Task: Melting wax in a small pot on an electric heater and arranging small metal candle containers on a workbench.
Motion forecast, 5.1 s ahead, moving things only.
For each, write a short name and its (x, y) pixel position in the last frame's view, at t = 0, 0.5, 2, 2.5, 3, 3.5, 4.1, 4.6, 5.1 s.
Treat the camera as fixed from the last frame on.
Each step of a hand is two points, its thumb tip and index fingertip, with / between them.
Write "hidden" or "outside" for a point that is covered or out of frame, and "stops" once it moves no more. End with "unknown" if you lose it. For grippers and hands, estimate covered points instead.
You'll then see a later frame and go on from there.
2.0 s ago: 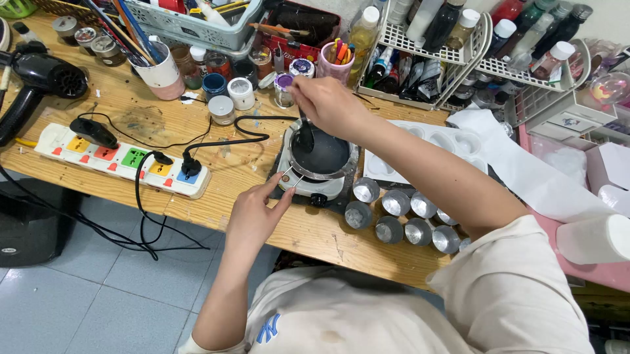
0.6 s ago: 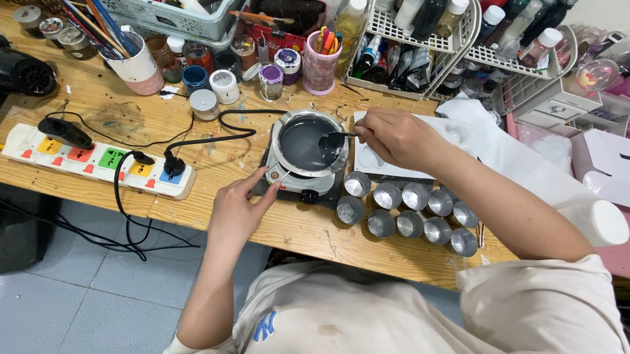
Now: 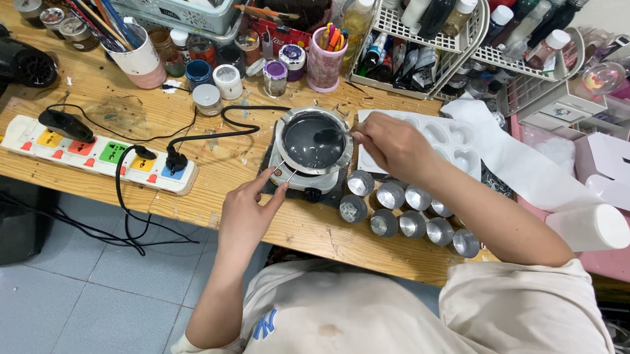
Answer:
metal spoon: (344, 133) (351, 146) (364, 151) (386, 137) (370, 135) (368, 129) (370, 125) (351, 131) (334, 153)
left hand: (287, 187)/(273, 169) (287, 188)/(273, 169) (289, 191)/(274, 175) (293, 210)/(299, 195) (304, 204)/(321, 216) (301, 205)/(315, 219) stops
right hand: (354, 137)/(359, 131) (361, 152)/(368, 153) (390, 159)/(393, 161) (400, 115)/(405, 125) (371, 125)/(384, 126) (391, 109)/(387, 121) (395, 106)/(393, 114) (362, 131)/(366, 129) (342, 152)/(339, 148)

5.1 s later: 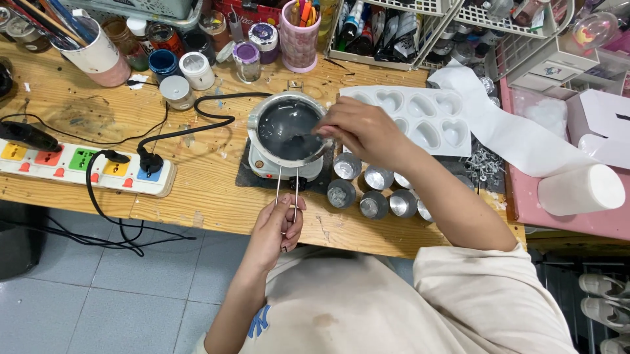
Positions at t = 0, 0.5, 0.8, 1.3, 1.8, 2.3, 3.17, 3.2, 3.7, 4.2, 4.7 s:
metal spoon: (313, 136) (312, 111) (322, 127) (325, 111) (278, 106) (309, 112) (321, 114) (320, 117) (316, 137) (322, 119) (312, 136)
left hand: (286, 198)/(303, 208) (288, 198)/(305, 210) (292, 201)/(301, 214) (298, 202)/(301, 200) (281, 198)/(288, 192) (280, 195)/(285, 192) (284, 198)/(289, 194) stops
right hand: (321, 134)/(318, 130) (331, 129)/(327, 119) (334, 137)/(338, 131) (329, 96)/(338, 98) (283, 98)/(283, 95) (324, 110)/(321, 108) (336, 119)/(333, 116) (333, 122)/(331, 119) (347, 122)/(332, 130) (336, 121)/(333, 118) (341, 126)/(328, 129)

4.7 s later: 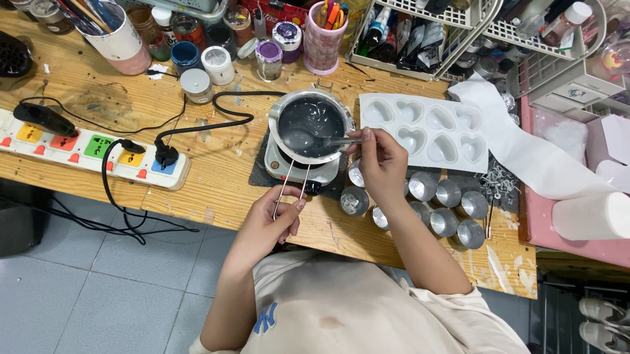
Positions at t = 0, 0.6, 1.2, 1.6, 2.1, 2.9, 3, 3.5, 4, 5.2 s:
metal spoon: (335, 142) (348, 126) (334, 144) (335, 146) (343, 141) (346, 145) (345, 141) (341, 124) (333, 141) (341, 145)
left hand: (303, 205)/(304, 199) (303, 206)/(305, 200) (304, 206)/(305, 199) (304, 207)/(305, 199) (303, 207)/(304, 200) (295, 210)/(285, 192) (295, 211)/(286, 192) (299, 213)/(288, 189) stops
right hand: (365, 133)/(351, 135) (364, 131)/(359, 127) (366, 139)/(352, 139) (371, 144)/(358, 142) (383, 139)/(368, 138) (381, 157)/(375, 151) (377, 158)/(371, 151) (348, 139)/(351, 135) (368, 131)/(357, 137) (350, 143)/(350, 141)

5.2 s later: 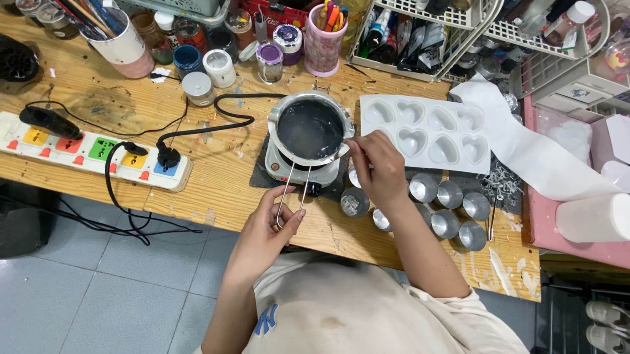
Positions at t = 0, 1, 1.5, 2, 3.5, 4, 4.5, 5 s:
metal spoon: (341, 146) (340, 148) (338, 150) (330, 160) (342, 148) (343, 150) (345, 149) (339, 146)
right hand: (350, 143)/(350, 141) (370, 141)/(362, 143) (373, 148)/(364, 147) (357, 172)/(355, 172) (387, 144)/(372, 145) (380, 145)/(370, 147) (388, 136)/(374, 142) (381, 135)/(369, 140)

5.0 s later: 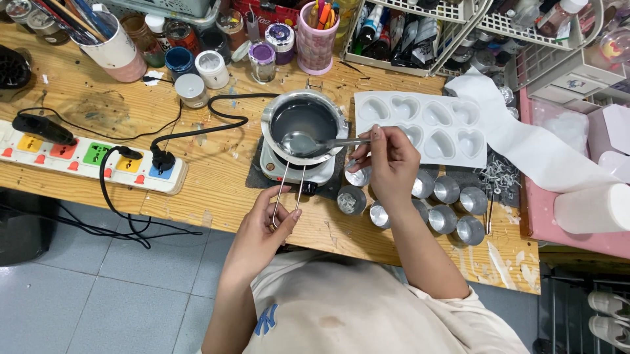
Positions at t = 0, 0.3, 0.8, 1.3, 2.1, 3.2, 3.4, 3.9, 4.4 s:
metal spoon: (335, 144) (336, 145) (333, 145) (330, 153) (349, 143) (490, 152) (541, 177) (560, 180) (446, 125)
small metal melting pot with wire handle: (304, 127) (305, 127) (304, 128) (304, 128) (306, 127) (304, 124) (292, 123) (285, 122) (312, 128)
left hand: (298, 216)/(289, 191) (299, 216)/(289, 190) (298, 216)/(288, 190) (298, 216)/(289, 189) (300, 216)/(291, 190) (283, 214)/(282, 188) (264, 210)/(267, 185) (258, 203)/(261, 186) (296, 213)/(303, 197)
right hand: (376, 132)/(365, 138) (380, 132)/(366, 140) (372, 135)/(362, 139) (360, 157)/(352, 156) (396, 138)/(382, 141) (559, 179)/(536, 176) (599, 208)/(574, 199) (581, 213)/(572, 204) (506, 158)/(491, 152)

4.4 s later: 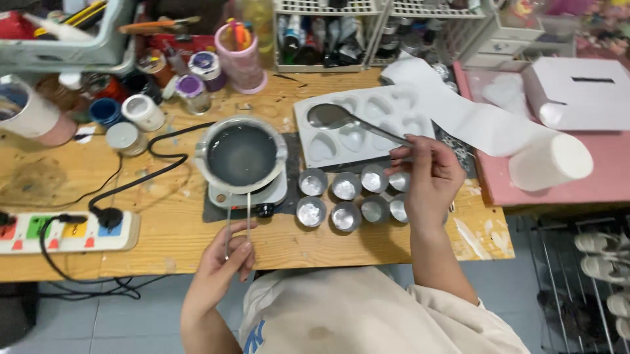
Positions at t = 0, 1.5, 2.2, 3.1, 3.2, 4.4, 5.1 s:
metal spoon: (362, 124) (262, 145) (254, 172) (261, 163) (261, 158) (261, 143) (267, 166)
left hand: (245, 244)/(251, 225) (256, 247)/(260, 226) (255, 247)/(260, 228) (258, 244)/(262, 226) stops
right hand: (423, 143)/(410, 140) (289, 150)/(285, 149) (274, 169)/(271, 166) (289, 143)/(283, 149) (295, 138)/(288, 144) (289, 139)/(283, 140) (287, 157)/(281, 159)

